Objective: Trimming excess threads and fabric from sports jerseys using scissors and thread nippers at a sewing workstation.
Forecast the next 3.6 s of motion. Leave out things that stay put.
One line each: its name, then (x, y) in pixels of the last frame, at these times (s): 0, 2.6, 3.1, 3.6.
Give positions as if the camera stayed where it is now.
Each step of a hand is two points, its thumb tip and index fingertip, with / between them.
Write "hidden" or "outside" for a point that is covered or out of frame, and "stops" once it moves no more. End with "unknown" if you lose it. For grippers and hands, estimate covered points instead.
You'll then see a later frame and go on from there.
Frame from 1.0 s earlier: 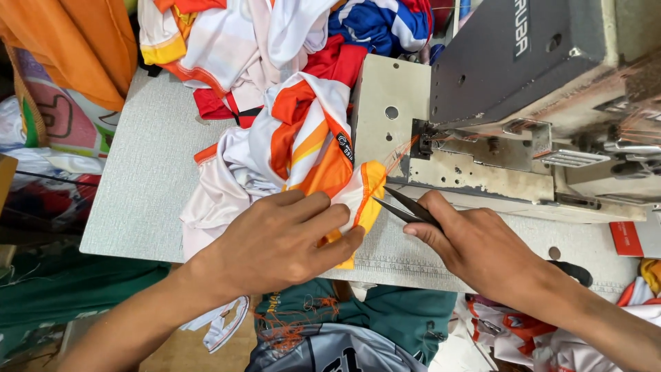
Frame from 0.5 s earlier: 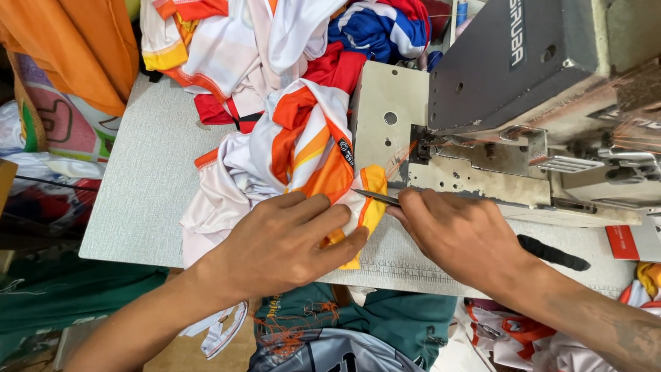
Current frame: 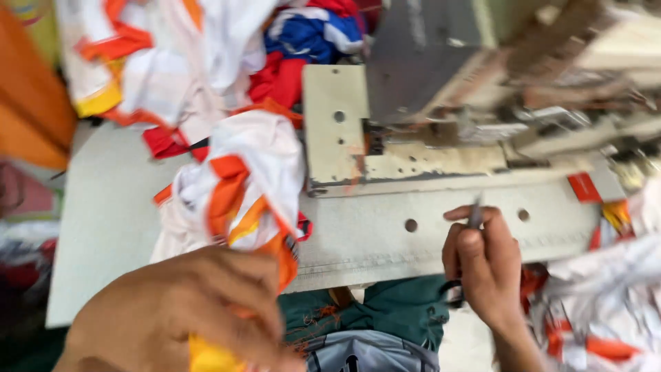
black scissors: (471, 232) outside outside outside
right hand: (466, 233)/(449, 220) outside outside outside

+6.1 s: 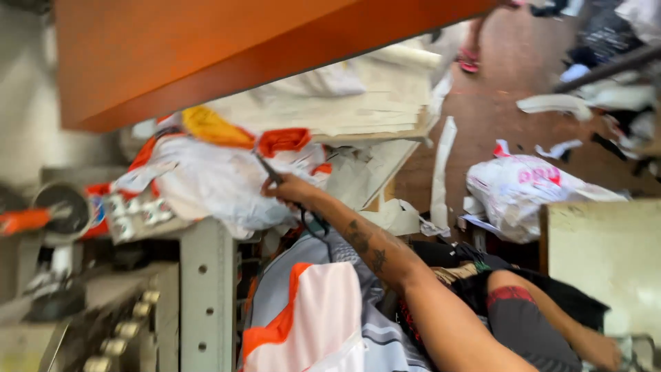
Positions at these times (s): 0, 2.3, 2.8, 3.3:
black scissors: (286, 192) (273, 163) (296, 164) (311, 178)
white jersey with orange and yellow trim: (217, 178) (204, 206) (214, 224) (237, 237)
right hand: (262, 192)/(264, 188) (250, 178)/(249, 173) (266, 183)/(271, 179) (281, 199)/(285, 193)

